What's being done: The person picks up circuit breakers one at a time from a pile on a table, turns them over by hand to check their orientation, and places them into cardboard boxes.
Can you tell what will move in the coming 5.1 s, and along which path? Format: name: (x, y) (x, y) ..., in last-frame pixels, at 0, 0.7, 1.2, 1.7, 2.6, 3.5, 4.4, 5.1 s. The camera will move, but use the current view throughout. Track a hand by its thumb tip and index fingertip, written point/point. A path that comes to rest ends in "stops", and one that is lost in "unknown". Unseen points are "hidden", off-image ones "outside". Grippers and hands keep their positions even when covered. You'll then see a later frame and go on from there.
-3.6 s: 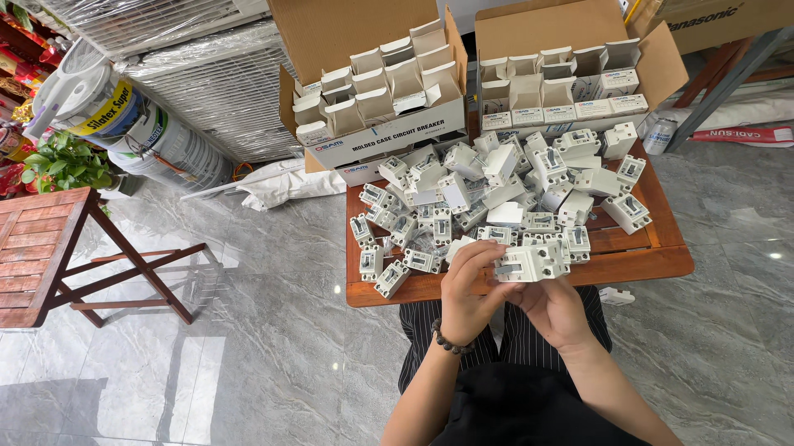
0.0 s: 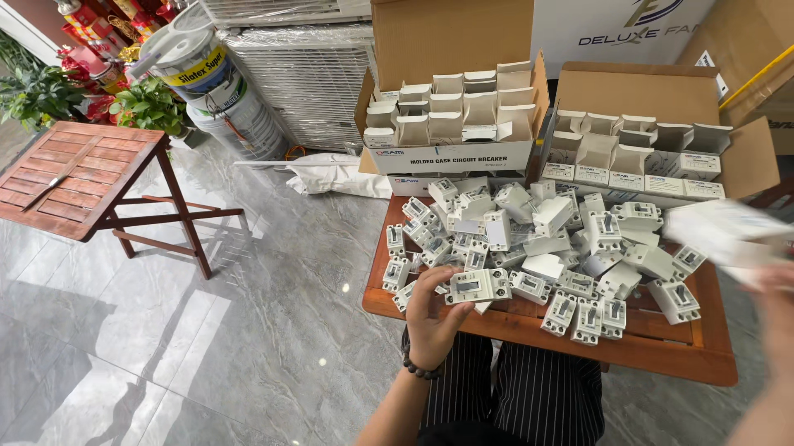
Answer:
white circuit breaker: (478, 287) (477, 290) (472, 287) (501, 302) (502, 290) (496, 281) (510, 291) hidden
small white cardboard box: (726, 238) (531, 289) (529, 295) (523, 291) (533, 291) (512, 299) (517, 300) (510, 292)
left hand: (469, 301)/(452, 274) (473, 305)/(459, 295) (463, 297)/(467, 277) (491, 308)/(492, 281) (475, 280)/(494, 270) (495, 283)/(488, 262) (515, 302)/(521, 285) (513, 303)/(513, 294)
right hand: (763, 270)/(766, 268) (545, 293)/(532, 291) (540, 286)/(531, 268) (530, 304)/(520, 272) (533, 308)/(521, 285) (523, 306)/(513, 281) (528, 302)/(528, 277) (529, 303)/(522, 293)

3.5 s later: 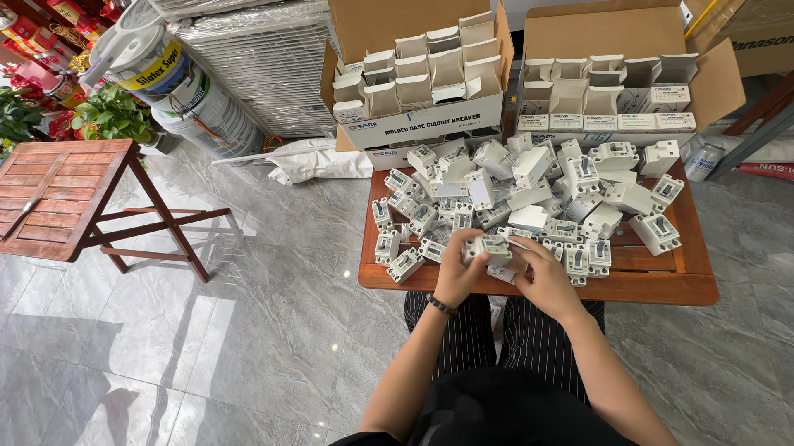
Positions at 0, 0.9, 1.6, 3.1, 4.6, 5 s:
white circuit breaker: (489, 250) (504, 259) hidden hidden hidden hidden
small clear plastic bag of screws: hidden hidden hidden (461, 231) (506, 257) (507, 249)
left hand: (488, 252)/(480, 232) (510, 270)/(514, 252) (507, 270)/(507, 261) (450, 246)/(458, 235) (496, 249)/(495, 249) (506, 265)/(492, 239)
right hand: (518, 273)/(506, 248) (522, 269)/(521, 244) (524, 269)/(517, 260) (508, 281)/(513, 272) (511, 271)/(524, 252) (515, 265)/(527, 257)

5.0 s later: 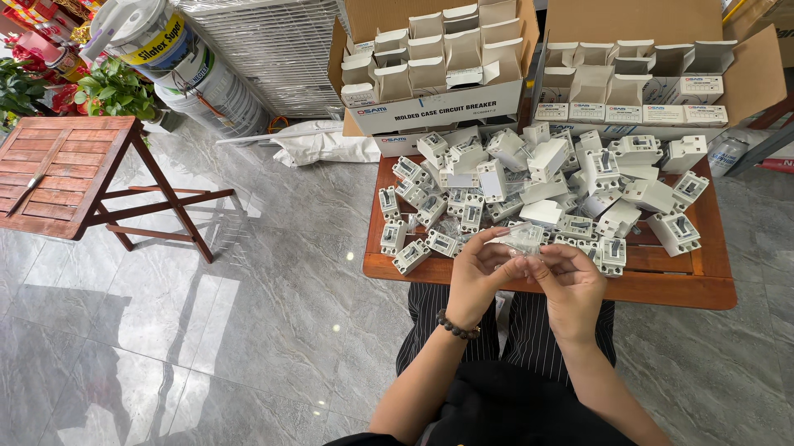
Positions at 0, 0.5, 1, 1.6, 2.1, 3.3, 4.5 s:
small white cardboard box: hidden hidden hidden hidden (489, 242) (520, 262) (521, 264)
small clear plastic bag of screws: (521, 242) (509, 248) (515, 260) (516, 268) (517, 261) (528, 259) hidden
left hand: (520, 258)/(506, 231) (511, 250)/(497, 228) (518, 259)/(514, 238) (507, 256)/(515, 262) (506, 264)/(504, 246) (515, 259)/(517, 258) (510, 256)/(514, 250)
right hand: (529, 259)/(542, 250) (521, 271)/(522, 258) (539, 261)/(539, 252) (532, 264)/(535, 260) (528, 267)/(546, 251) (538, 259)/(546, 254) (537, 257)/(537, 254)

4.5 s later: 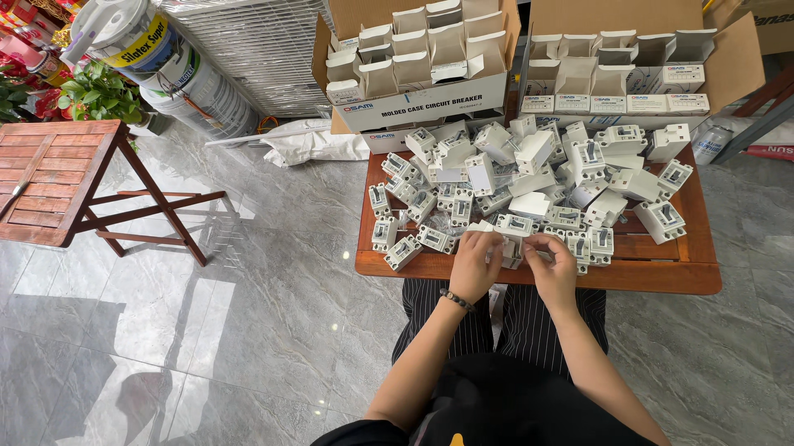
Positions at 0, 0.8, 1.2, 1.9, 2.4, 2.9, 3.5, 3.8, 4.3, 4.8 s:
small white cardboard box: (510, 253) (510, 250) (509, 247) (507, 244) (508, 244) (520, 252) (676, 23) (655, 50) (632, 77) (634, 78)
left hand: (499, 245)/(502, 239) (497, 250)/(504, 244) (497, 251)/(507, 248) (495, 251)/(506, 248) (499, 255)/(501, 254) (486, 255)/(492, 253) (481, 248)/(488, 248) (477, 249)/(487, 248) (476, 253)/(485, 254) (473, 257)/(485, 256)
right hand: (525, 245)/(525, 242) (515, 255)/(515, 245) (518, 251)/(516, 246) (521, 251)/(516, 247) (508, 260)/(517, 252) (515, 266)/(513, 245) (675, 54)/(689, 7) (650, 72)/(664, 39) (646, 92)/(626, 84) (663, 92)/(652, 71)

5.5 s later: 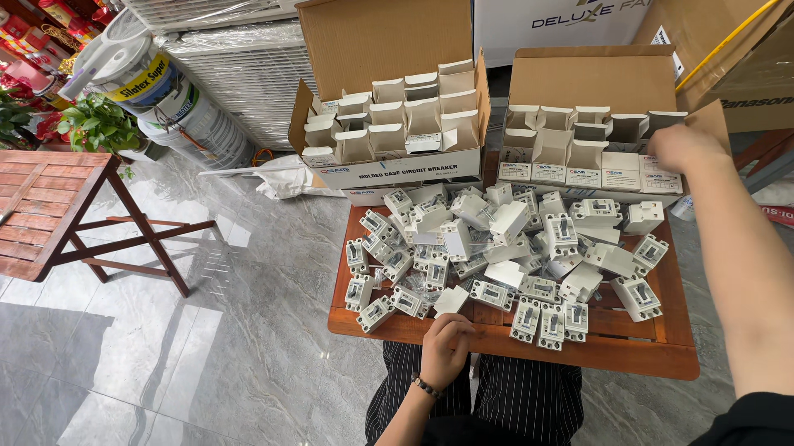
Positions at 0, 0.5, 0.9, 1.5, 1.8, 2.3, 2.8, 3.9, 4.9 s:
small white cardboard box: (586, 155) (589, 152) (609, 141) (490, 341) (477, 359) (472, 353) (465, 391) stops
white circuit breaker: (409, 301) (409, 301) (409, 301) (409, 301) (409, 301) (409, 301) (413, 302) (477, 340) (481, 339)
left hand: (460, 332)/(472, 332) (462, 330)/(473, 331) (462, 336)/(474, 340) (490, 336)/(472, 290) (480, 337)/(480, 307) (486, 319)/(480, 292) (415, 306)/(428, 289) (502, 356)/(477, 310) (476, 323)/(454, 318)
right hand: (676, 162)/(658, 170) (574, 153)/(615, 162) (632, 130)/(638, 132) (528, 304)/(535, 313) (501, 336)/(520, 317) (509, 323)/(523, 296) (509, 337)/(536, 297) (512, 322)/(496, 294) (522, 324)/(500, 298)

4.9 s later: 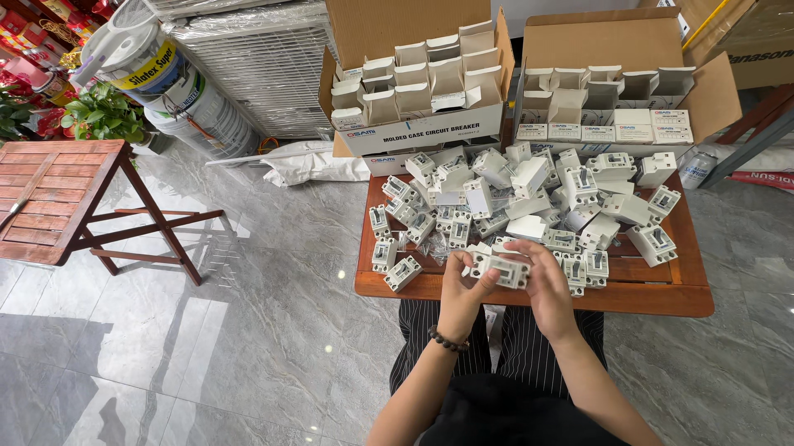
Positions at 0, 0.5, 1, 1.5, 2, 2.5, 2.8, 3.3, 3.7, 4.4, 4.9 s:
white circuit breaker: (501, 270) (507, 274) (502, 281) (506, 276) (503, 273) (499, 273) (507, 274) (517, 271) (521, 278) (523, 281) (520, 273)
left hand: (492, 267)/(470, 267) (482, 268)/(475, 266) (496, 280)/(497, 269) (494, 280)/(485, 245) (517, 295)/(509, 253) (518, 284)/(513, 267) (480, 270)/(500, 254) (505, 297)/(498, 264) (516, 311)/(500, 286) (508, 297)/(506, 273) (504, 292)/(499, 258)
right hand: (536, 263)/(513, 245) (502, 290)/(514, 259) (504, 294)/(507, 258) (506, 288)/(514, 260) (501, 292)/(516, 266) (497, 289)/(515, 267) (505, 291)/(521, 262) (530, 283)/(543, 241) (544, 272)/(538, 253) (545, 263)/(544, 257) (552, 263)/(543, 256)

